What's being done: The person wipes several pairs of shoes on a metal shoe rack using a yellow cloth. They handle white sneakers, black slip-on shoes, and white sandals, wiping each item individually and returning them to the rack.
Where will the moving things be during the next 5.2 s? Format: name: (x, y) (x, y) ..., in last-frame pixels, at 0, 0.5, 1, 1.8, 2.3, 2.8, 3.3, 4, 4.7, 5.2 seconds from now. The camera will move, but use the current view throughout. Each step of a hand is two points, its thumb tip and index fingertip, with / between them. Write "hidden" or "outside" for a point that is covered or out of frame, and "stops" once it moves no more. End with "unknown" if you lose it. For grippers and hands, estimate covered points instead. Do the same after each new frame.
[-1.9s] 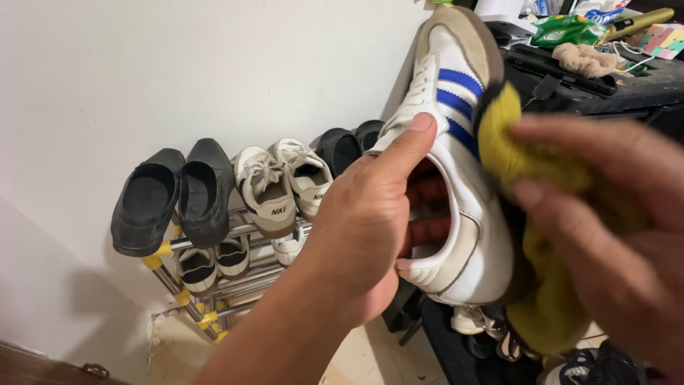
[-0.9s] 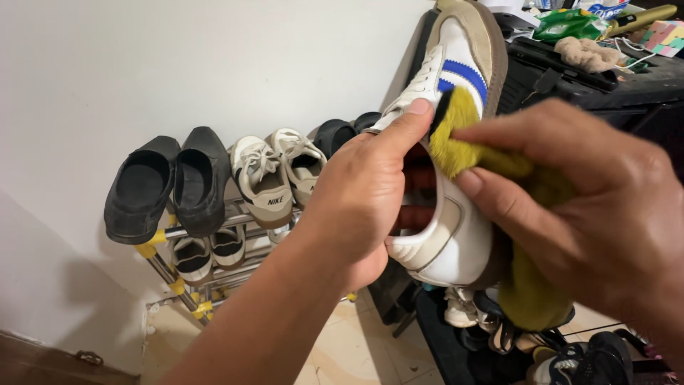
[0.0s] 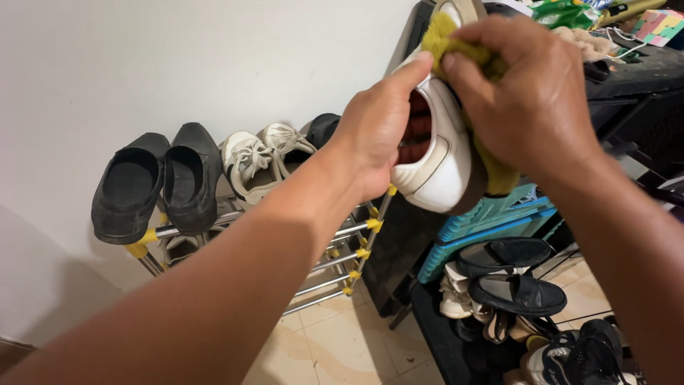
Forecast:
white sneaker with blue stripes: (436, 123) (421, 95) (406, 117) (398, 154) (429, 136) (378, 142) (379, 164) (383, 171) (374, 163) (365, 178)
yellow and grey cloth: (476, 96) (454, 153) (452, 155) (451, 177) (449, 191) (466, 188) (425, 160) (424, 175) (439, 208) (364, 138)
left hand: (420, 60)/(436, 90) (422, 68)/(431, 86) (434, 154)/(427, 142) (417, 223)/(417, 190) (411, 105)/(438, 110) (421, 155)/(422, 163) (423, 205)/(413, 203) (430, 213)/(427, 205) (416, 210)/(417, 197) (441, 206)/(432, 175)
right hand: (452, 62)/(463, 42) (437, 123)/(446, 99) (437, 81)/(454, 79) (431, 131)/(416, 139) (476, 117)/(444, 114) (495, 141)/(487, 127) (438, 151)/(426, 121) (435, 139)/(415, 120) (456, 170)/(444, 156) (396, 169)/(384, 136)

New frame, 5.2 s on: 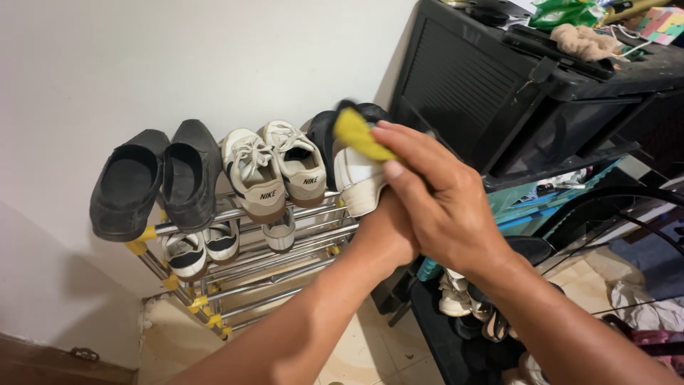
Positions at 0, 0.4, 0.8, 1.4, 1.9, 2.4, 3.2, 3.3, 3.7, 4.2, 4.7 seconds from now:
white sneaker with blue stripes: (363, 173) (375, 175) (381, 175) (378, 179) (414, 177) (395, 172) (436, 185) (434, 188) (435, 216) (434, 221) (435, 223)
yellow and grey cloth: (361, 134) (432, 207) (469, 165) (404, 146) (483, 173) (449, 129) (516, 152) (510, 156) (515, 189) (576, 193) (487, 177)
left hand: (440, 201)/(431, 170) (414, 189)/(407, 199) (415, 190)/(412, 194) (436, 197)/(437, 202) (452, 191)/(461, 192) (461, 170)/(477, 178) (449, 173)/(468, 173) (454, 177)/(472, 184) (492, 247)/(487, 236) (462, 223)/(455, 227) (454, 215)/(461, 217)
right hand: (393, 165)/(381, 131) (441, 185)/(443, 161) (485, 144)/(484, 122) (423, 152)/(405, 130) (508, 161)/(504, 156) (472, 153)/(472, 139) (527, 153)/(509, 173) (522, 158)/(508, 180) (521, 178)/(508, 213) (624, 171)/(587, 178) (507, 162)/(498, 186)

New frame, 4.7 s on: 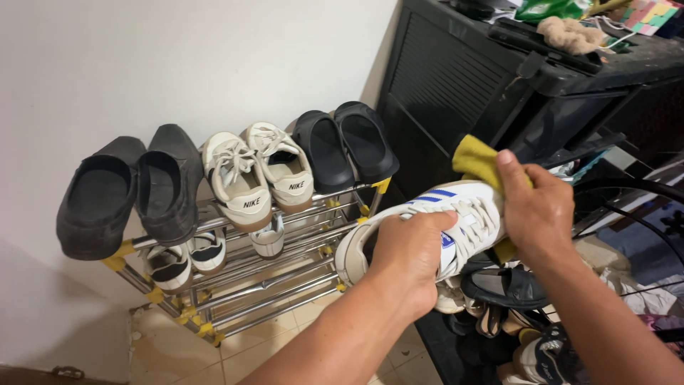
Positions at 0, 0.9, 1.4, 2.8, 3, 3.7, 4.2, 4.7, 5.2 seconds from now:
white sneaker with blue stripes: (433, 219) (439, 199) (457, 225) (472, 213) (512, 231) (454, 214) (426, 224) (436, 232) (417, 246)
yellow and grey cloth: (483, 171) (538, 170) (497, 168) (513, 179) (475, 124) (511, 146) (499, 172) (455, 119) (411, 161)
left hand: (452, 211)/(459, 212) (420, 190)/(438, 184) (466, 244)/(467, 226) (471, 227)/(478, 215) (512, 257)/(508, 237) (449, 144)/(442, 179) (343, 118)/(403, 137) (378, 122)/(415, 141) (377, 154)/(400, 167)
right hand: (504, 155)/(495, 180) (560, 135)/(519, 142) (493, 175)/(497, 208) (501, 167)/(500, 197) (483, 129)/(458, 158) (502, 143)/(476, 148) (493, 124)/(496, 105) (447, 130)/(462, 110) (401, 152)/(408, 134)

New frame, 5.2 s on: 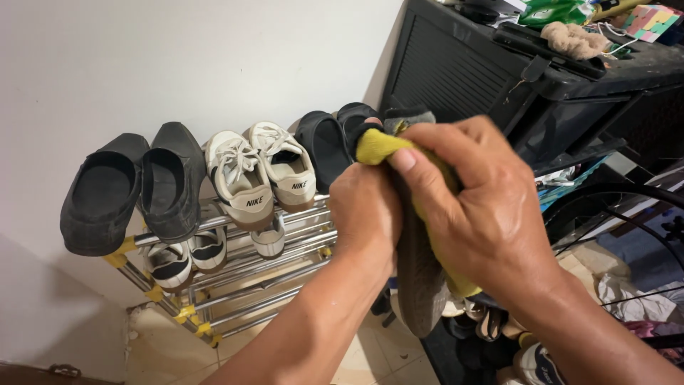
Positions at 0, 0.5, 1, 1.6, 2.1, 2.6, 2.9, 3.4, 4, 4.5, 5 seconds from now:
white sneaker with blue stripes: (417, 251) (426, 281) (409, 271) (411, 195) (403, 183) (438, 141) (384, 209) (331, 270) (311, 281) (285, 293) (253, 248)
yellow and grey cloth: (411, 166) (417, 186) (431, 207) (458, 211) (441, 236) (393, 289) (349, 339) (413, 345) (361, 356) (344, 318) (313, 272)
white sneaker with gum sole: (268, 240) (268, 240) (268, 240) (268, 240) (268, 240) (268, 240) (268, 240) (268, 240) (268, 240) (268, 240) (284, 233)
left hand: (377, 159)/(401, 172) (374, 129)/(409, 160) (386, 126)/(405, 172) (395, 127)/(405, 169) (363, 98)/(407, 117) (435, 101)/(439, 137) (473, 300)/(444, 273) (390, 355)/(377, 319) (329, 349)/(321, 328) (294, 361)/(293, 341) (259, 287)/(262, 275)
right hand: (401, 158)/(409, 139) (391, 165)/(434, 112) (425, 126)/(433, 133) (438, 110)/(424, 133) (439, 136)/(411, 146) (402, 227)/(402, 236) (409, 219)/(375, 217) (365, 247)/(344, 279) (338, 294)/(342, 304) (318, 299)/(318, 287) (294, 250)/(305, 224)

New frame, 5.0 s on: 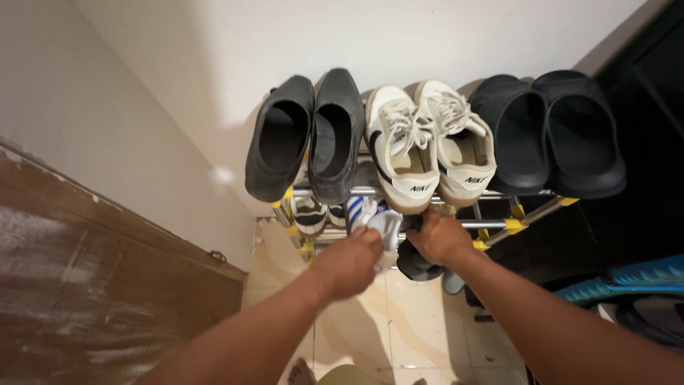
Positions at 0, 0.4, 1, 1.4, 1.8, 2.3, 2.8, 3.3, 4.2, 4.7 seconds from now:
white sneaker with blue stripes: (374, 225) (376, 212) (384, 219) (381, 212) (373, 200) (373, 201) (373, 204) (375, 199) (371, 218) (371, 218)
yellow and grey cloth: (422, 262) (412, 265) (417, 272) (414, 270) (415, 276) (412, 260) (409, 263) (410, 258) (427, 285) (434, 290)
white sneaker with gum sole: (413, 221) (407, 214) (429, 206) (416, 225) (412, 220) (412, 216) (409, 220) (411, 216) (412, 222) (412, 222)
left hand: (373, 268)/(377, 255) (384, 249)/(387, 235) (386, 268)/(390, 252) (381, 246)/(385, 230) (386, 246)/(382, 226) (387, 229)/(386, 221) (377, 232)/(384, 212) (375, 226)/(382, 218) (331, 256)/(328, 219) (321, 271)/(313, 234)
right hand: (409, 232)/(426, 206) (409, 227)/(412, 217) (423, 232)/(420, 212) (415, 243)/(423, 218) (410, 238)/(426, 215) (408, 229)/(423, 208) (408, 233)/(424, 208) (406, 228)/(425, 214) (427, 253)/(446, 208) (447, 267)/(456, 244)

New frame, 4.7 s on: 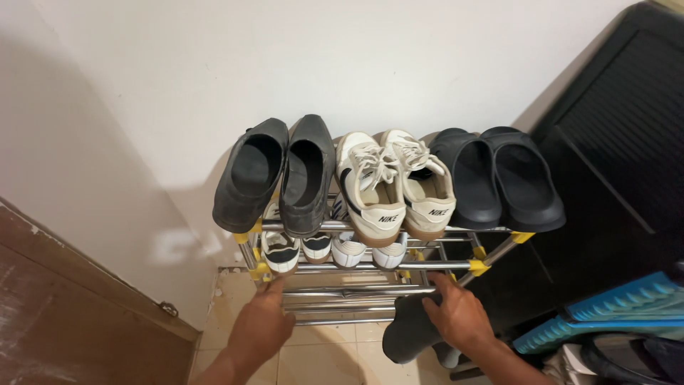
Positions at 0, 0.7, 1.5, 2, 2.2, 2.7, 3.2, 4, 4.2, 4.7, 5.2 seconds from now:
yellow and grey cloth: (415, 329) outside outside outside outside outside outside outside outside (650, 188) (591, 197)
black leather loafer: (636, 355) (636, 355) (642, 359) (614, 357) (633, 356) (671, 352) outside outside outside (617, 302) (596, 303)
left hand: (291, 313)/(282, 272) (357, 344)/(345, 301) (399, 350)/(389, 307) (409, 341)/(399, 298) (455, 340)/(441, 297) (591, 285)/(546, 305) (601, 284)/(624, 320) (641, 253)/(681, 274) (631, 245)/(652, 254) (554, 190)/(590, 219) (536, 200)/(578, 228)
right hand: (426, 302)/(433, 277) outside/(568, 374) (582, 365)/(578, 351) (566, 376)/(564, 372) (591, 370)/(586, 366) outside outside outside (661, 267)/(633, 211) (606, 229)/(587, 179) (604, 263)/(582, 192)

